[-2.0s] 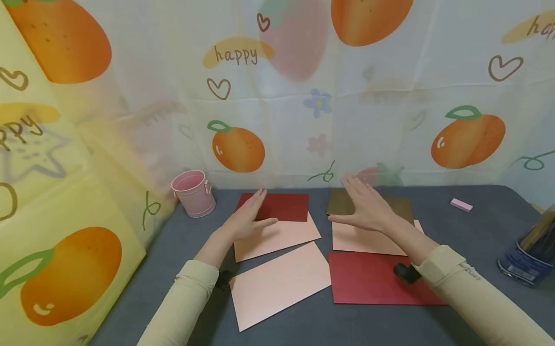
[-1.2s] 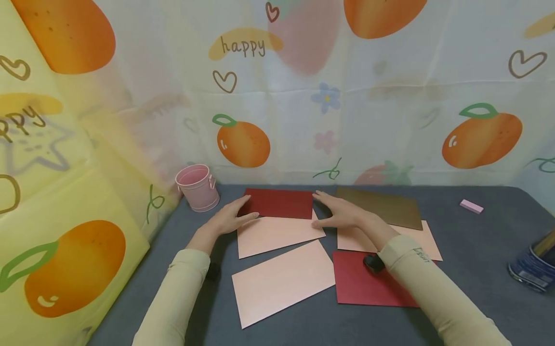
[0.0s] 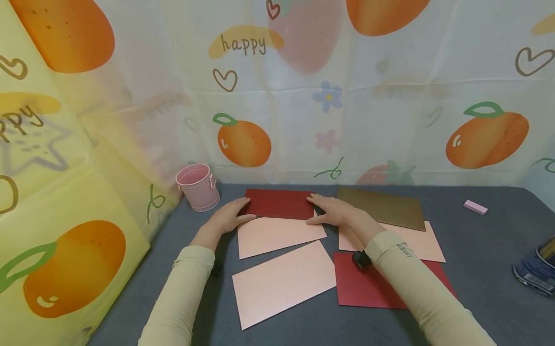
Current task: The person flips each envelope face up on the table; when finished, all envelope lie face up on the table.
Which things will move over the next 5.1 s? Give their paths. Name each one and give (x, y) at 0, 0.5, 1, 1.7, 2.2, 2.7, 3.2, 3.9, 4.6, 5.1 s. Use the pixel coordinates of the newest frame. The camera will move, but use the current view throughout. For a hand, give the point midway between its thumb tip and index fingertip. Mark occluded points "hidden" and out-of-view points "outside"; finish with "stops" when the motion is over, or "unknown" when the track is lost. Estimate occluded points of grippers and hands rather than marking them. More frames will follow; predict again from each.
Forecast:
dark red envelope: (278, 204) (278, 204) (279, 204) (278, 198) (274, 197) (274, 192) (274, 189) (273, 192) (270, 197) (273, 197)
left hand: (247, 208) (248, 208) (247, 209) (242, 202) (237, 196) (235, 193) (238, 199) (232, 198) (229, 202) (234, 203)
right hand: (302, 209) (302, 209) (303, 209) (305, 200) (305, 193) (305, 192) (306, 197) (303, 196) (299, 200) (301, 201)

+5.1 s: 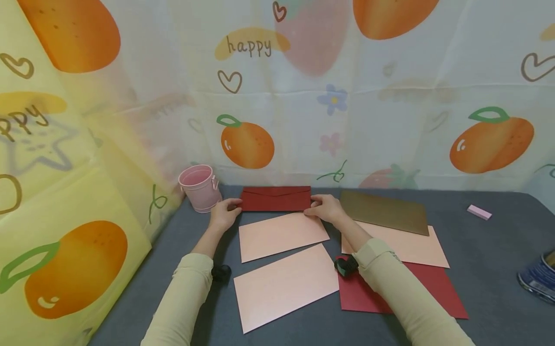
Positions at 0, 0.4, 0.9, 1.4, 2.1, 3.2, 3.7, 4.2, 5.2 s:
pale pink envelope: (282, 235) (282, 235) (282, 235) (282, 235) (282, 235) (283, 234) (282, 233) (283, 229) (276, 220)
left hand: (236, 204) (237, 206) (239, 206) (238, 208) (243, 227) (247, 242) (247, 243) (245, 240) (237, 229)

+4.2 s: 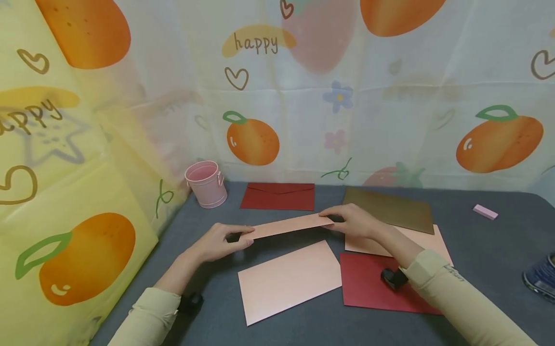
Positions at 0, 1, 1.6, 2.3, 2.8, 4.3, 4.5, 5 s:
pale pink envelope: (287, 226) (280, 216) (276, 218) (273, 222) (272, 225) stops
left hand: (249, 235) (242, 225) (233, 218) (229, 222) (229, 226) (232, 231) (239, 235) (250, 283)
right hand: (317, 221) (316, 220) (312, 220) (307, 223) (304, 228) (305, 230) (307, 231) (313, 260)

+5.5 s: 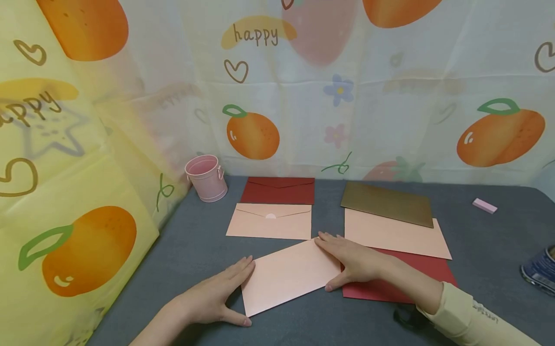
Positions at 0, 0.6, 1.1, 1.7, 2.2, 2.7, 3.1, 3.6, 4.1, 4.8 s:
pale pink envelope: (290, 274) (286, 274) (266, 261) (267, 256) (261, 263) (258, 265) stops
left hand: (249, 289) (243, 289) (226, 268) (226, 253) (217, 251) (216, 254) stops
right hand: (313, 261) (309, 265) (307, 260) (310, 264) (302, 264) (304, 257) stops

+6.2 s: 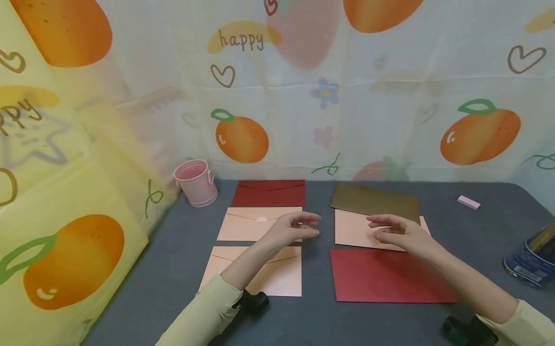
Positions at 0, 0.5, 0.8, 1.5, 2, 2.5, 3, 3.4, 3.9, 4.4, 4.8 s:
olive brown envelope: (376, 202) (376, 202) (376, 202) (375, 203) (375, 202) (374, 200) (371, 194) (367, 198) (368, 198) (368, 197) (363, 189)
left hand: (313, 225) (331, 210) (331, 204) (334, 200) (333, 200) (334, 198) (332, 190) (327, 186) (322, 192) (318, 202) (317, 197)
right hand: (365, 225) (387, 215) (392, 211) (394, 211) (393, 211) (395, 212) (399, 202) (395, 196) (393, 199) (395, 213) (392, 201)

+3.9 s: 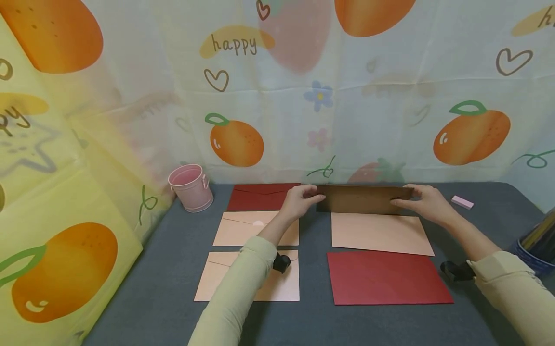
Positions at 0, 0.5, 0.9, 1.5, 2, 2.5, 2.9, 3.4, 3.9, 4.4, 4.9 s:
olive brown envelope: (363, 200) (364, 199) (358, 190) (352, 194) stops
left hand: (318, 195) (314, 205) (313, 200) (308, 199) (310, 201) (312, 203) (313, 204) (314, 205) (322, 207) (335, 231) (334, 235)
right hand: (388, 200) (391, 214) (387, 202) (382, 200) (382, 202) (382, 203) (382, 203) (384, 204) (391, 202) (394, 228) (401, 236)

